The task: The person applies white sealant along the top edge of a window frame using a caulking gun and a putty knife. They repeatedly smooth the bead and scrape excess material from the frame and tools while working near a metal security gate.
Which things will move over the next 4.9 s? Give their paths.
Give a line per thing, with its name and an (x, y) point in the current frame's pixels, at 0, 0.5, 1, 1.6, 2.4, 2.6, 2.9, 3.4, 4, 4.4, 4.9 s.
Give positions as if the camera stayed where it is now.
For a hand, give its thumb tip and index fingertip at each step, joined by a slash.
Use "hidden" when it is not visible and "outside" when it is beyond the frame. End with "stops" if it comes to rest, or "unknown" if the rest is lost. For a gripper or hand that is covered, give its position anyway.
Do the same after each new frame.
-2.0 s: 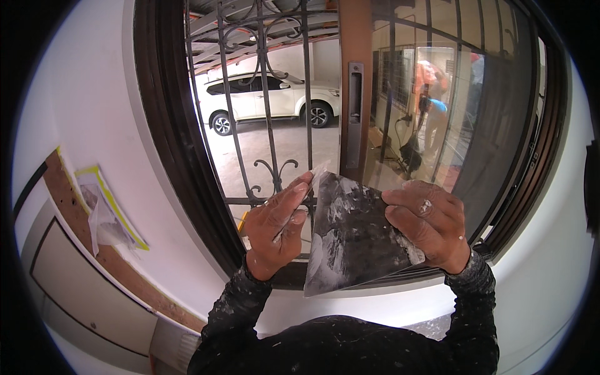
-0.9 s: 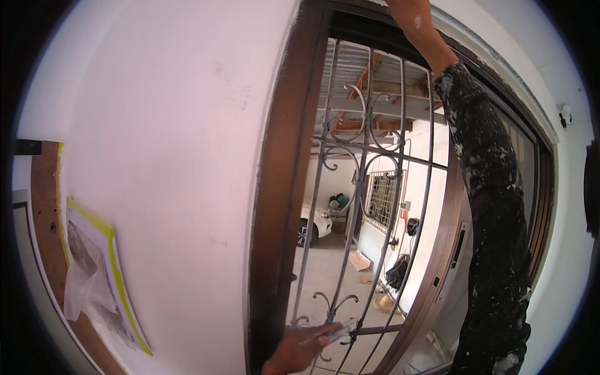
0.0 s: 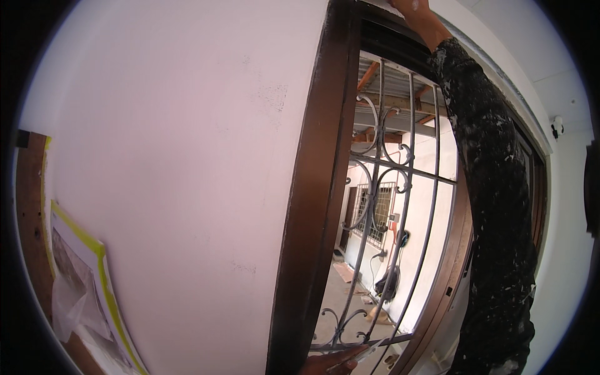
dark steel putty scraper: hidden (393, 0) (387, 0) (379, 1) (382, 2) (375, 1) (391, 2) outside outside (377, 0) (391, 5)
right hand: outside outside outside outside/(395, 1) outside/(404, 7) outside outside/(418, 3) outside/(402, 2) outside outside (414, 0)/(416, 10)

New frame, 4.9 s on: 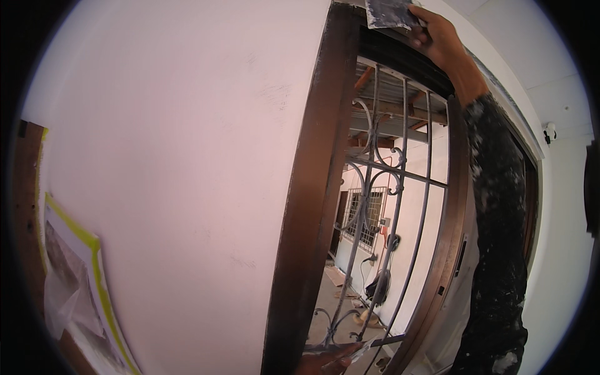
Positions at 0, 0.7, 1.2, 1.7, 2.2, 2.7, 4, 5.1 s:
dark steel putty scraper: (390, 13) (449, 230) (468, 271) (464, 268) (448, 105) (368, 14) (391, 18) (354, 5)
plaster-covered putty scraper: (354, 354) (428, 332) (415, 296) (420, 291) (355, 325) (361, 349) (367, 355) (368, 355)
left hand: (352, 356)/(355, 346) (407, 307)/(420, 297) (404, 284)/(399, 267) (422, 291)/(395, 272) (344, 318)/(344, 309) (353, 343)/(354, 334) (355, 351)/(360, 340) (357, 354)/(361, 342)
right hand: (412, 9)/(413, 19) (476, 202)/(455, 205) (485, 263)/(478, 254) (479, 268)/(489, 258) (473, 103)/(463, 100) (387, 8)/(388, 12) outside outside/(376, 0)

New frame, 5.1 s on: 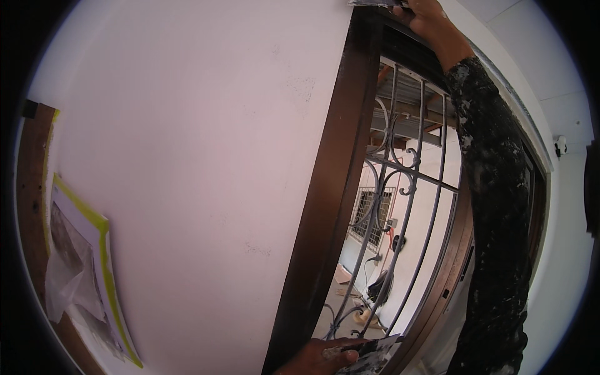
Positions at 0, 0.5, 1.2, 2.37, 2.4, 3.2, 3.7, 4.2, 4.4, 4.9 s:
dark steel putty scraper: (377, 3) (379, 6) (415, 11) (416, 11) (416, 10) (430, 16) (414, 7) (416, 13) (423, 13) (421, 6)
right hand: outside outside/(400, 1) outside outside outside outside outside outside outside outside

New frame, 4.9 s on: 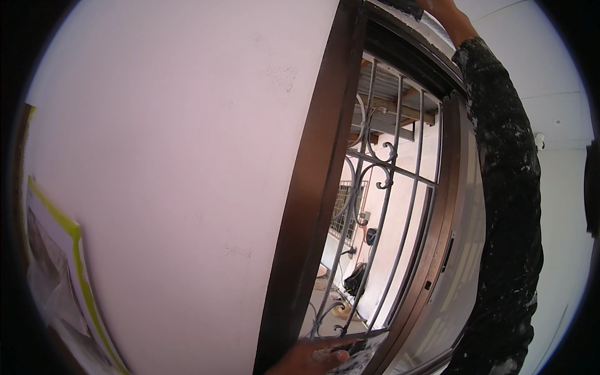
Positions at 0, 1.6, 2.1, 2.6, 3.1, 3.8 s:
dark steel putty scraper: (405, 7) hidden (490, 319) (450, 342) (489, 346) (471, 357)
plaster-covered putty scraper: (359, 352) (319, 346) (319, 340) (333, 370) (408, 365) outside
left hand: (352, 352)/(352, 339) (304, 348)/(293, 326) (310, 335)/(310, 320) (332, 357)/(332, 348) (400, 370)/(397, 366) outside
right hand: outside (521, 188)/(531, 176) (479, 321)/(491, 314) (439, 347)/(461, 332) (458, 356)/(471, 341) outside/(447, 370)

